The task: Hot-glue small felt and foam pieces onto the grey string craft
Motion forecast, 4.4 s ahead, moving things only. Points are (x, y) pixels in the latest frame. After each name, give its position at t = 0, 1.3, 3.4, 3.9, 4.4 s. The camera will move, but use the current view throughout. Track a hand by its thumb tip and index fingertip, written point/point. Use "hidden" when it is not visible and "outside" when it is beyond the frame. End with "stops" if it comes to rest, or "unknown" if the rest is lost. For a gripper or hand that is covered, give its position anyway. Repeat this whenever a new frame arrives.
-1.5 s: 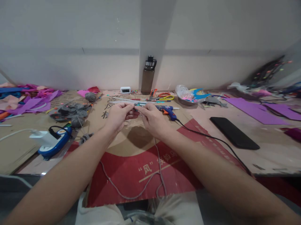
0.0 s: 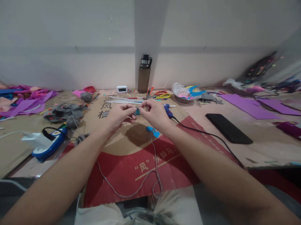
teal star with grey string attached: (137, 112) (133, 108) (126, 101) stops
blue hot glue gun: (168, 111) (168, 111) hidden (151, 95) (145, 99)
left hand: (138, 108)/(137, 111) (132, 105)/(132, 106) (124, 101)/(123, 103) stops
right hand: (140, 108)/(140, 110) (139, 109)/(133, 108) unknown

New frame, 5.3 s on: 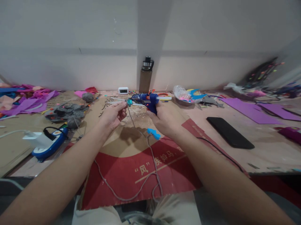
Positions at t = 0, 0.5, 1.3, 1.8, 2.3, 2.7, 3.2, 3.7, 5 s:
teal star with grey string attached: (130, 103) (129, 102) (127, 101) (138, 106) (142, 110) (143, 111) (140, 108) (139, 108) (139, 111)
blue hot glue gun: (149, 100) (148, 101) (161, 101) (164, 105) (169, 113) stops
left hand: (128, 104)/(125, 105) (127, 103)/(125, 105) (124, 103)/(122, 104) (137, 106)/(136, 107) (142, 111)/(141, 110) (143, 112)/(142, 113) (139, 110)/(137, 110) (139, 109)/(136, 110) (139, 109)/(138, 112)
right hand: (148, 110)/(146, 102) (148, 111)/(145, 102) (156, 110)/(157, 108) (146, 103)/(146, 103) (143, 109)/(145, 108) (144, 110)/(145, 109) (139, 111)/(144, 103) (141, 112)/(142, 111) (141, 111)/(144, 116)

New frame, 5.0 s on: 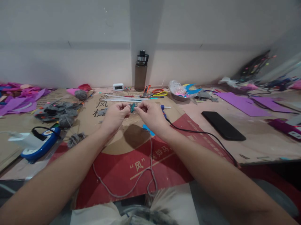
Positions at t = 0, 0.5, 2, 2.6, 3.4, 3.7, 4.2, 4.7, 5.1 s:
teal star with grey string attached: (133, 108) (134, 110) (134, 110) (139, 109) (139, 108) (136, 111) stops
left hand: (133, 106)/(132, 109) (134, 109)/(133, 112) (135, 108)/(133, 109) (129, 102)/(133, 106) (120, 110)/(120, 109) (120, 103)/(121, 111) (135, 109)/(135, 111) (134, 110)/(133, 112) (135, 113)/(134, 114)
right hand: (135, 108)/(139, 112) (137, 108)/(136, 107) (137, 108)/(139, 109) (141, 106)/(143, 109) (141, 107)/(142, 109) (139, 110)/(140, 112) (139, 111)/(139, 113) stops

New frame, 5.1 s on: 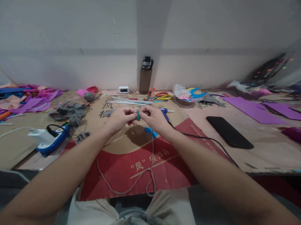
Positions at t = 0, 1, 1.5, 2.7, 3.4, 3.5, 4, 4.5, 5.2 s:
teal star with grey string attached: (138, 116) (140, 116) (136, 113) (138, 115) (139, 116) (135, 112) (129, 106) (125, 105) (122, 103)
blue hot glue gun: (164, 113) (164, 113) (164, 113) (164, 113) (164, 113) (164, 113) (161, 112) (156, 98) (142, 103)
left hand: (138, 115)/(137, 116) (139, 115)/(137, 116) (136, 114)/(134, 113) (138, 115)/(135, 116) (140, 117)/(138, 119) (137, 114)/(134, 114) (130, 107)/(126, 108) (127, 106)/(123, 105) (124, 105)/(119, 106)
right hand: (140, 113)/(140, 115) (142, 108)/(145, 115) (138, 114)/(139, 113) (142, 113)/(140, 109) (141, 115)/(139, 114) (140, 115)/(138, 110) (159, 114)/(164, 114) (153, 108)/(154, 103) (142, 112)/(141, 107)

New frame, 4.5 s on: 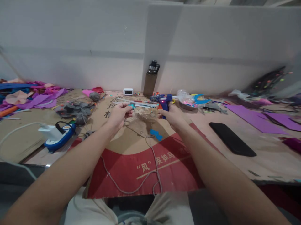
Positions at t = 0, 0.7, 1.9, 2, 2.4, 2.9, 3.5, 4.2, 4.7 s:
teal star with grey string attached: (132, 106) (129, 104) (128, 104) (130, 104) (136, 106) (138, 108) (142, 111) (147, 116) (140, 111)
blue hot glue gun: (163, 101) (152, 105) (158, 102) (162, 104) (168, 115) stops
left hand: (134, 107)/(131, 106) (131, 106)/(126, 107) (129, 106)/(125, 104) (131, 107)/(126, 104) (137, 108)/(132, 107) (140, 110)/(135, 105) (143, 114)/(142, 110) (149, 118)/(150, 115) (145, 113)/(142, 111)
right hand: (159, 110)/(160, 106) (149, 114)/(148, 109) (154, 112)/(152, 107) (157, 112)/(156, 111) (155, 109)/(158, 109) (146, 112)/(145, 113) (147, 109)/(147, 116) (149, 107)/(151, 120) (150, 112)/(150, 113)

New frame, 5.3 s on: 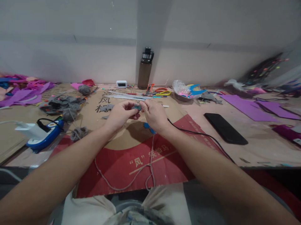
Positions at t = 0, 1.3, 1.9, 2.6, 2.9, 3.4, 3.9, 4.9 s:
left hand: (141, 110)/(141, 107) (138, 104)/(136, 106) (138, 105)/(137, 107) (140, 107)/(140, 107) stops
right hand: (140, 102)/(142, 111) (140, 106)/(139, 100) (141, 107)/(135, 105) (140, 107)/(141, 105) (139, 105)/(142, 102) (140, 106)/(143, 106) stops

